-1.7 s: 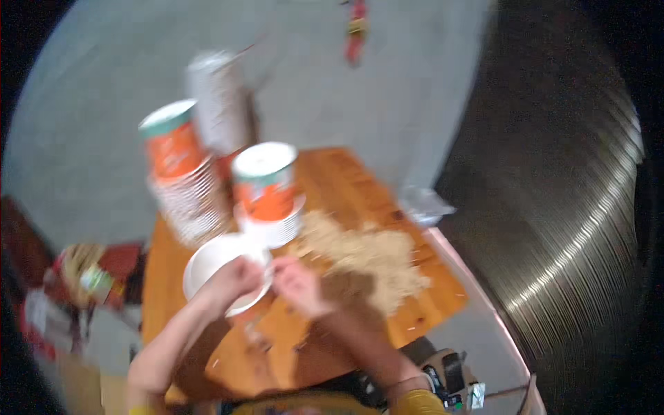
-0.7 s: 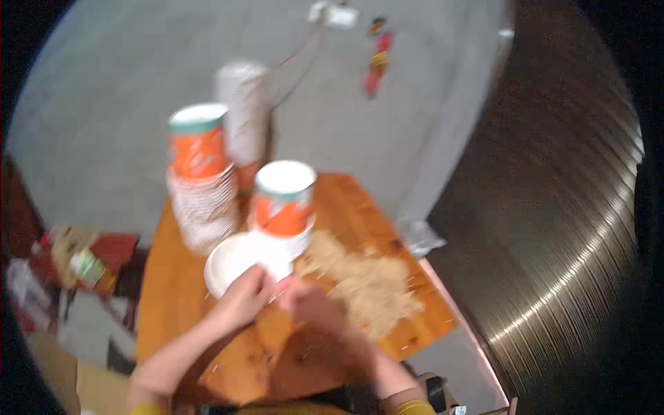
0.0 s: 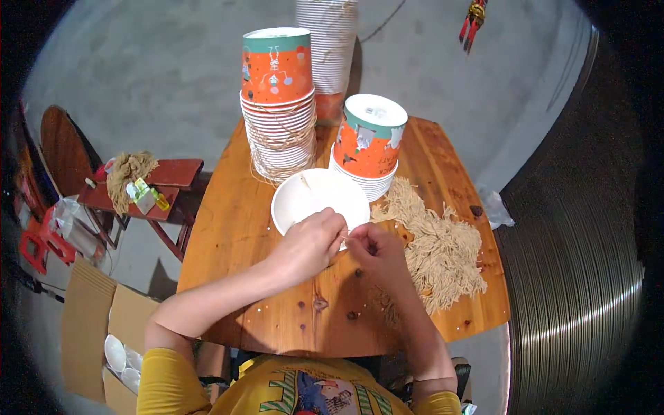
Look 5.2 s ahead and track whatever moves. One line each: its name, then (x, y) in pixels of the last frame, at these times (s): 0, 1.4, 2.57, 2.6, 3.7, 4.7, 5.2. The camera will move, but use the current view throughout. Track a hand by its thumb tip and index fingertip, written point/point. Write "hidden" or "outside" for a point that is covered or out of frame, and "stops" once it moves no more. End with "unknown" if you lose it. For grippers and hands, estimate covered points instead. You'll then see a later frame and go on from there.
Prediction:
orange and teal paper bucket: (320, 211) (319, 213) (322, 211) (322, 211) (329, 216) (247, 201) (275, 29)
piece of jute twine: (326, 212) (329, 213) (345, 231) (345, 231) (327, 205) hidden hidden
left hand: (339, 238)/(339, 234) (340, 237)/(341, 220) (343, 235)/(339, 234) (343, 235)/(339, 234) (333, 248)/(323, 250) (252, 120)/(265, 105) (208, 64)/(215, 46)
right hand: (348, 241)/(352, 242) (351, 245)/(352, 236) (357, 239)/(359, 235) (356, 240)/(359, 235) (362, 233)/(364, 226) (341, 188)/(327, 188) (313, 56)/(303, 60)

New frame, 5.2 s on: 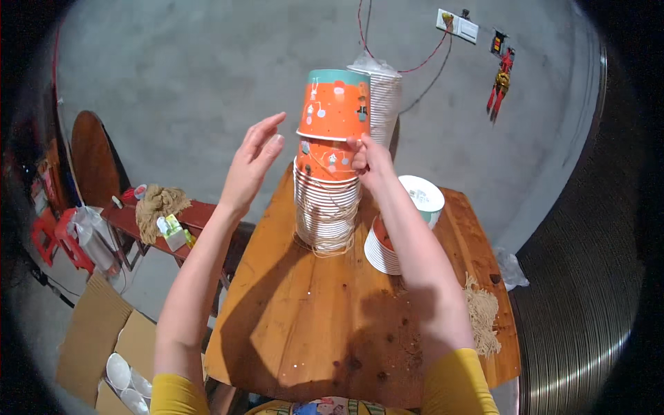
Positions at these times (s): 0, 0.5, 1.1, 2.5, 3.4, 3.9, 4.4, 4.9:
orange and teal paper bucket: (335, 106) (337, 135) stops
orange and teal paper bucket: (419, 205) (419, 205) (429, 196) (379, 318) (393, 322) stops
piece of jute twine: hidden hidden hidden (451, 267) (441, 304) (441, 304) (432, 310) (418, 315)
left hand: (280, 137)/(283, 117) (366, 229)/(361, 213) (397, 197)/(388, 183) (371, 335)/(397, 318) (435, 315)/(435, 312) (445, 308)/(448, 291) (417, 306)/(408, 311) (409, 309)/(393, 306)
right hand: (364, 133)/(355, 136) (454, 189)/(457, 184) (458, 199)/(456, 191) (462, 259)/(465, 259) (448, 296)/(450, 302) (446, 296)/(443, 304) (454, 298)/(458, 301) (422, 308)/(418, 313)

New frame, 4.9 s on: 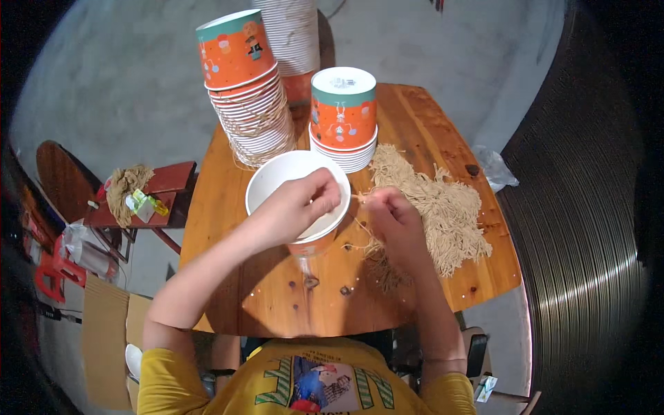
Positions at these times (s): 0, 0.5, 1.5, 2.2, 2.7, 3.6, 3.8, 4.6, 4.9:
orange and teal paper bucket: (305, 223) (305, 219) (292, 182) (325, 157) (293, 159) stops
orange and teal paper bucket: (299, 200) (291, 194) (267, 141) (261, 183) (272, 248) (288, 246) (289, 246) (296, 246) (293, 241)
piece of jute twine: (362, 213) (343, 211) hidden hidden (357, 205) (329, 259) (331, 261) (341, 266) (356, 259)
left hand: (344, 206)/(328, 207) (319, 212)/(313, 205) (288, 154)/(286, 141) (193, 171)/(193, 168) (268, 250)/(264, 243) (305, 268)/(309, 262) (307, 269)/(313, 265) (317, 276)/(322, 270) (331, 289)/(341, 259)
right hand: (366, 204)/(365, 212) (337, 198)/(342, 189) (302, 214)/(344, 161) (325, 204)/(343, 172) (363, 207)/(356, 209) (328, 267)/(322, 259) (333, 266)/(327, 261) (347, 276)/(340, 276) (361, 276)/(360, 275)

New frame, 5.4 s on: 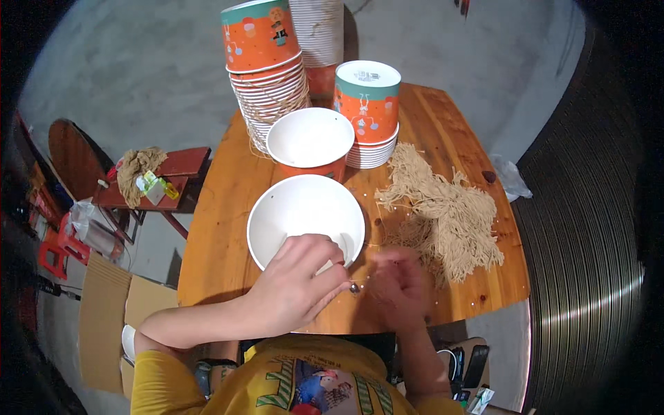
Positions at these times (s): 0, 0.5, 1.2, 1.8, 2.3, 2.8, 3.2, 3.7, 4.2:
piece of jute twine: (371, 254) (379, 247) (353, 257) (351, 261) (354, 258) (365, 249) (368, 231) (371, 240) (373, 230)
left hand: (343, 288)/(339, 278) (331, 282)/(329, 257) (313, 263)/(329, 238) (318, 268)/(334, 238) (339, 263)/(336, 260) (349, 234)/(351, 233) (364, 250)/(362, 253) (357, 241)/(366, 238) (364, 233)/(369, 238)
right hand: (377, 269)/(374, 267) (369, 274)/(377, 271) (350, 262)/(358, 265) (348, 266)/(354, 267) (350, 269)/(356, 264) (355, 279)/(356, 277) (368, 235)/(372, 228) (369, 251)/(370, 246) (380, 237)/(378, 227)

